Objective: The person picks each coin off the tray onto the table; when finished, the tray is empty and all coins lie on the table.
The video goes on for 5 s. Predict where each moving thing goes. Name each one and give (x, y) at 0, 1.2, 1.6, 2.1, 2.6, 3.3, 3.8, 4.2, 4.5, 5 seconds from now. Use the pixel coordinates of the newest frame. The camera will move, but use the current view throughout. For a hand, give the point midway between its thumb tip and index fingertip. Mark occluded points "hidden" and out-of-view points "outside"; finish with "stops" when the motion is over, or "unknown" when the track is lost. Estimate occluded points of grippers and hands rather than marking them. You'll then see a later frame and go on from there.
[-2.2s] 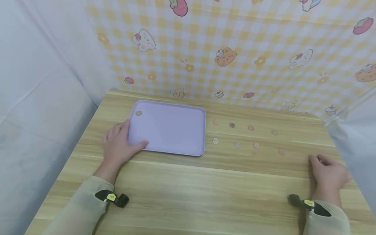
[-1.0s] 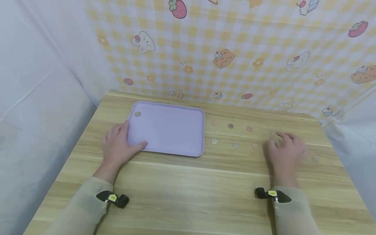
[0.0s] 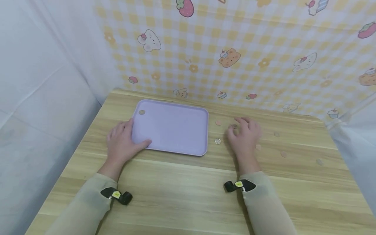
right hand: (233, 122) (194, 111) (167, 111) (147, 112) (136, 112) (139, 116) (135, 117) stops

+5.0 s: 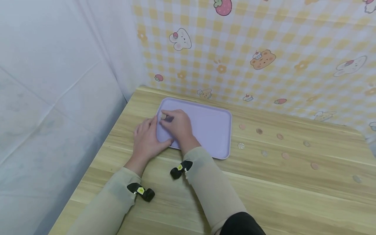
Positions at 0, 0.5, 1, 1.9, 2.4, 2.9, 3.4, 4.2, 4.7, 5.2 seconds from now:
gold coin: (164, 116) (168, 111) (167, 113) (177, 118) (197, 119) (219, 121) (255, 126) (331, 142) (354, 148) (352, 152)
right hand: (157, 116) (164, 109) (161, 112) (171, 117) (192, 119) (213, 122) (250, 126) (328, 139) (353, 143) (352, 148)

